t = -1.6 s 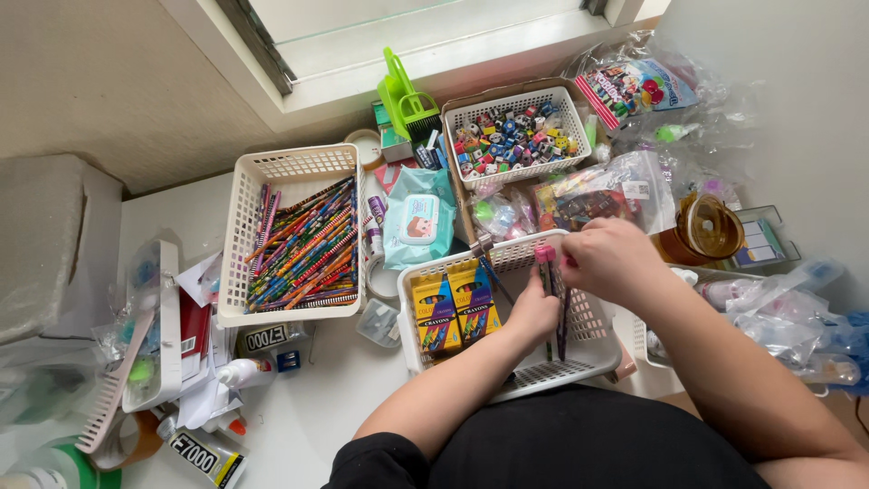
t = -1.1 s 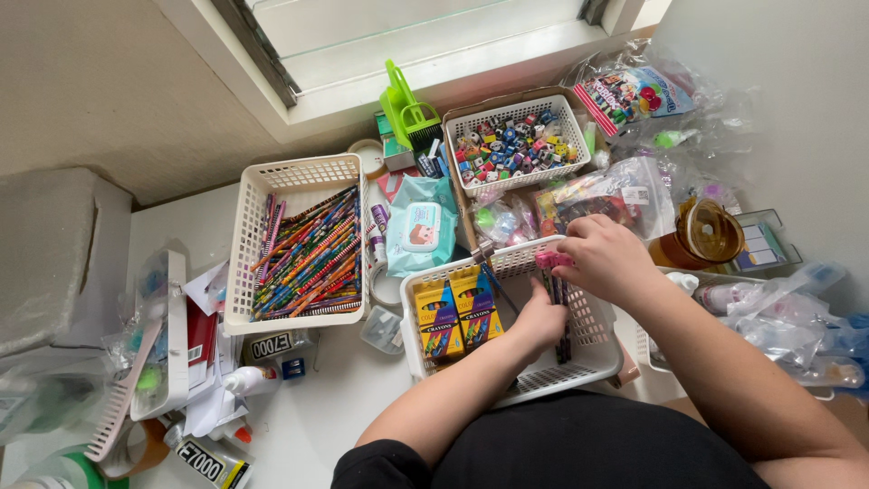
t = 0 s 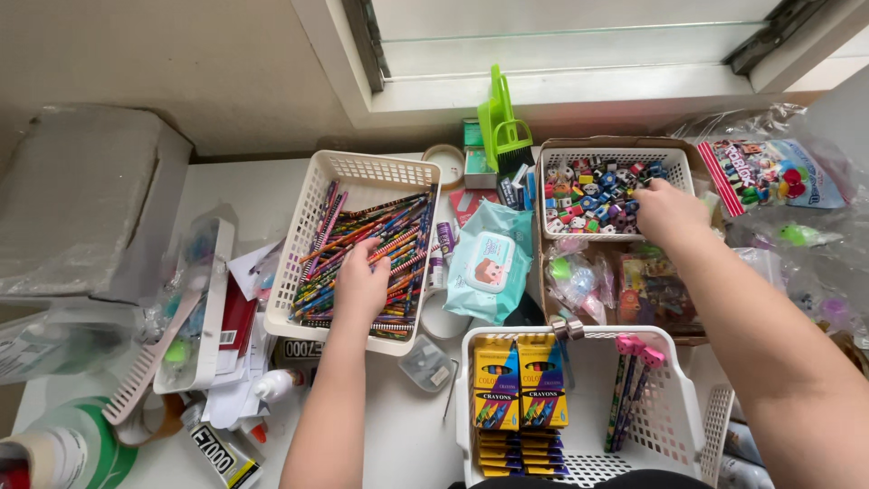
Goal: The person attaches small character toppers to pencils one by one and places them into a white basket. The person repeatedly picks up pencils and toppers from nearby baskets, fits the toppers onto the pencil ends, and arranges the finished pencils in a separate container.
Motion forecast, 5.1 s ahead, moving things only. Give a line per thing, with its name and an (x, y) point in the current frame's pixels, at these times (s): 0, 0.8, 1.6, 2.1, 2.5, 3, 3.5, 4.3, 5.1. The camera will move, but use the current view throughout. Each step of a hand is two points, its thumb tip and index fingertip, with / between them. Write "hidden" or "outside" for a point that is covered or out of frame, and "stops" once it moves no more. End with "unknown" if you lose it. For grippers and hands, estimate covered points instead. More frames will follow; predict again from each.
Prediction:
yellow-orange patterned pencil: hidden hidden (396, 221) (442, 218) (507, 214) (640, 243) (687, 367) (694, 430) (677, 445)
dark green patterned pencil: hidden hidden (391, 223) (438, 224) (502, 217) (630, 268) (668, 391) (624, 485) (555, 460)
pink character topper: hidden hidden hidden hidden (586, 189) (681, 285) (867, 409) (835, 451) (753, 412)
left hand: (384, 257)/(376, 241) (393, 268)/(387, 260) (395, 231)/(394, 225) (442, 232)/(440, 221) (516, 233)/(512, 207) (686, 269)/(676, 263) (706, 414)/(706, 374) (700, 480)/(717, 456) (577, 446)/(588, 409)
right hand: (641, 210)/(637, 200) (576, 208)/(576, 198) (570, 214)/(579, 208) (569, 219)/(567, 212) (591, 198)/(580, 193) (681, 302)/(642, 275) (849, 418)/outside (830, 459)/(826, 418) (746, 404)/(742, 385)

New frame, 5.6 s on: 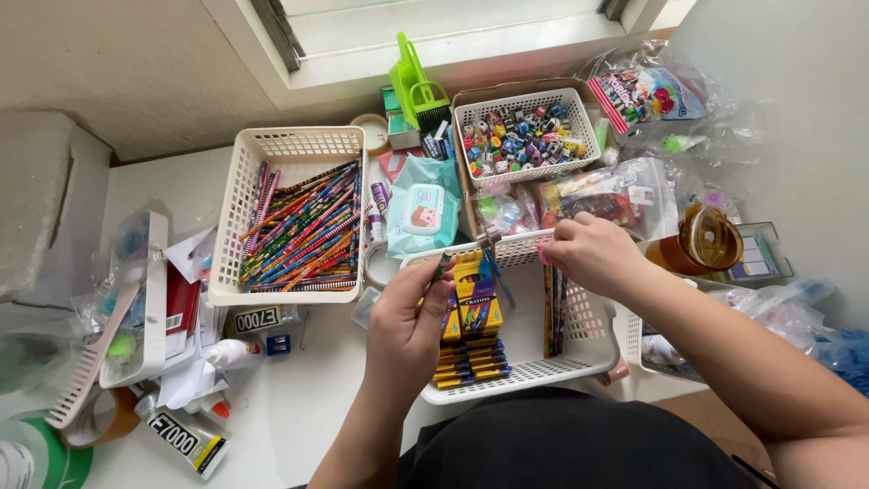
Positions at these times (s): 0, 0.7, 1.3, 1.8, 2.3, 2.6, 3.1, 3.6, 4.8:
dark green patterned pencil: (429, 292) (403, 272) (390, 273) (404, 266) (415, 258) (431, 253) (468, 241) (511, 294) (541, 333)
pink character topper: hidden hidden hidden hidden (493, 131) (490, 142) (528, 165) (594, 222) (651, 287)
left hand: (438, 278)/(452, 255) (398, 249)/(412, 232) (389, 245)/(401, 229) (404, 242)/(414, 229) (424, 236)/(434, 222) (444, 227)/(450, 208) (499, 221)/(498, 208) (550, 278)/(562, 254) (592, 323)/(616, 306)
right hand: (549, 258)/(555, 252) (536, 156)/(531, 156) (496, 126)/(488, 123) (487, 133)/(490, 128) (493, 140)/(497, 132) (488, 144)/(494, 140) (535, 177)/(526, 160) (598, 239)/(600, 217) (642, 300)/(647, 271)

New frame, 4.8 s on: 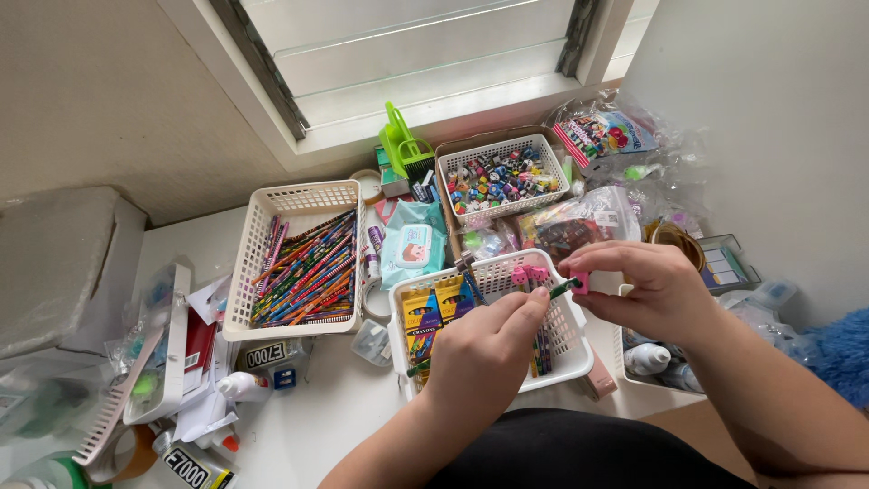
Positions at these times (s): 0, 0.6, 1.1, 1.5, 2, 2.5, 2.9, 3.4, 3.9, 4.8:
dark green patterned pencil: (492, 327) (491, 336) (498, 342) (512, 325) (521, 321) (502, 306) (553, 321) (540, 324) stops
pink character topper: (580, 283) (586, 291) (594, 305) (592, 275) (579, 269) (511, 222) (546, 256) (538, 270) stops
left hand: (527, 313)/(545, 296) (546, 321)/(550, 306) (556, 326)/(563, 314) (563, 304)/(562, 295) (561, 299)/(559, 285) (503, 263)/(507, 255) (551, 296)/(544, 276) (491, 277)/(491, 263) (393, 281)/(396, 269) (310, 295)/(312, 288)
right hand: (575, 296)/(573, 269) (588, 311)/(575, 276) (592, 328)/(578, 297) (606, 303)/(585, 249) (581, 243)/(567, 252) (580, 337)/(515, 291) (555, 268)/(554, 248) (550, 284)/(544, 269) (544, 282)/(534, 268) (515, 181)/(511, 187)

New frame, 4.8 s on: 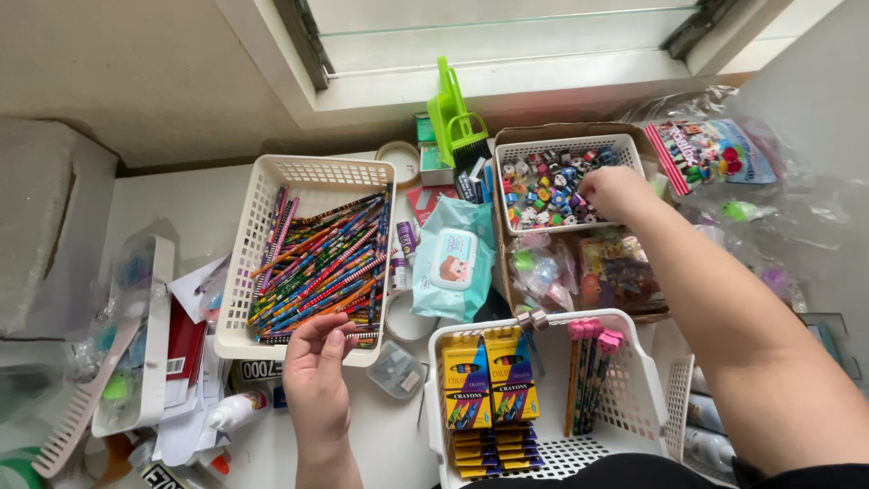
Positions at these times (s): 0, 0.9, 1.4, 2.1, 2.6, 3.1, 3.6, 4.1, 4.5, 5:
orange pencil: hidden hidden (342, 287) (484, 363) (636, 451) outside outside (687, 479) (743, 486) outside
pink bear-face topper: hidden (585, 201) (583, 188) (672, 297) (739, 406) (767, 447) (763, 457) (759, 396) (733, 396) (715, 414)
left hand: (333, 333)/(335, 321) (323, 291)/(318, 282) (357, 293)/(356, 292) (506, 374)/(526, 352) (655, 476)/(667, 452) outside outside (705, 483)/(703, 467) outside/(777, 479) (794, 483)/(777, 480)
right hand: (591, 191)/(582, 195) (587, 205)/(585, 198) (584, 187)/(589, 182) (683, 305)/(657, 271) (760, 419)/(728, 397) (787, 464)/(760, 441) (776, 477)/(759, 451) (731, 474)/(684, 415) (736, 461)/(698, 443) (729, 482)/(685, 461)

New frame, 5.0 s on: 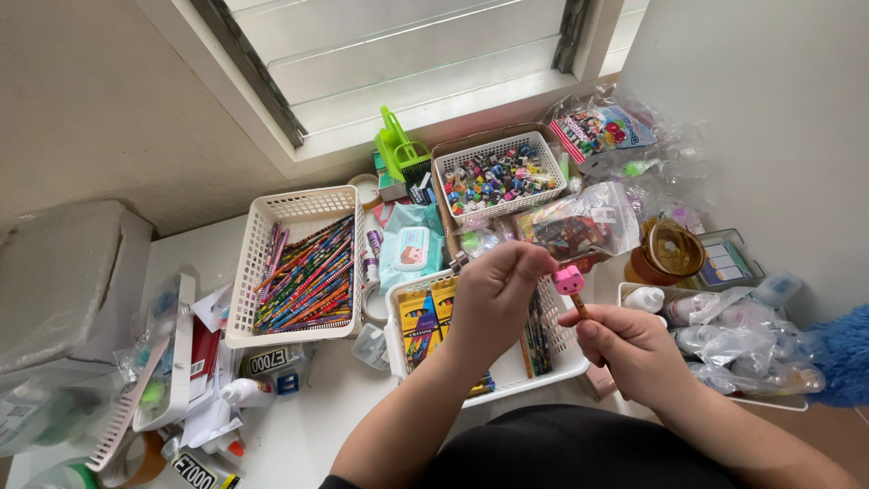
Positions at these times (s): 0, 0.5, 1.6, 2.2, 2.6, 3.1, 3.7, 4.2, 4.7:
orange pencil: (595, 342) (609, 331) (615, 328) (607, 345) (601, 349) (605, 352) stops
pink bear-face topper: (568, 280) (563, 276) (552, 281) (573, 270) (575, 267) (576, 272) (576, 266) (577, 266) (583, 270)
left hand: (541, 254)/(554, 271) (541, 263)/(551, 259) (520, 240)/(541, 250) (556, 268)/(587, 261) (578, 282)/(583, 279) (568, 284)/(570, 284) (577, 287)/(582, 276) (577, 281)/(590, 279) (579, 278)/(596, 279)
right hand: (584, 324)/(561, 324) (583, 322)/(571, 304) (589, 315)/(583, 294) (595, 319)/(570, 322) (593, 317)/(570, 325) (599, 319)/(575, 330) (599, 314)/(573, 312) (597, 314)/(580, 330) (601, 315)/(577, 305)

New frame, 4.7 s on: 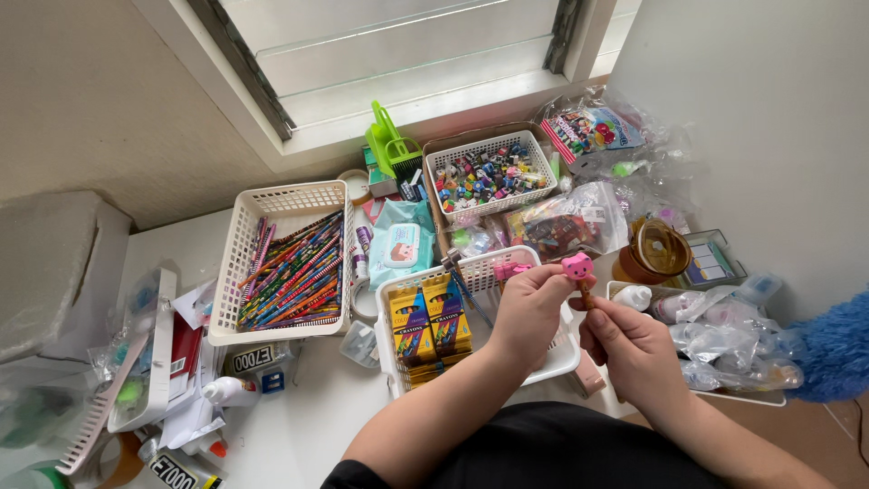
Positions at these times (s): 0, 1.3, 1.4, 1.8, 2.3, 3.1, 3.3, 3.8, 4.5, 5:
orange pencil: (602, 346) (608, 340) (612, 343) (622, 351) (634, 337) (614, 356) (609, 372) (588, 401) (553, 408) (551, 397)
pink bear-face topper: (577, 268) (591, 256) (593, 256) (603, 265) (596, 268) (539, 306) (537, 328) (556, 316) (521, 321) (518, 312)
left hand: (574, 276)/(591, 277) (552, 248)/(555, 274) (556, 238)/(562, 272) (596, 261)/(604, 253) (597, 273)/(576, 274) (498, 213)/(573, 203) (481, 217)/(543, 204) (534, 280)/(543, 285) (507, 312)/(519, 305) (515, 316)/(516, 302)
right hand: (595, 312)/(571, 303) (606, 306)/(582, 299) (611, 309)/(592, 294) (618, 312)/(592, 296) (615, 314)/(609, 288) (580, 342)/(567, 318) (581, 360)/(562, 339) (581, 370)/(568, 346) (546, 368)/(527, 351) (543, 354)/(523, 349)

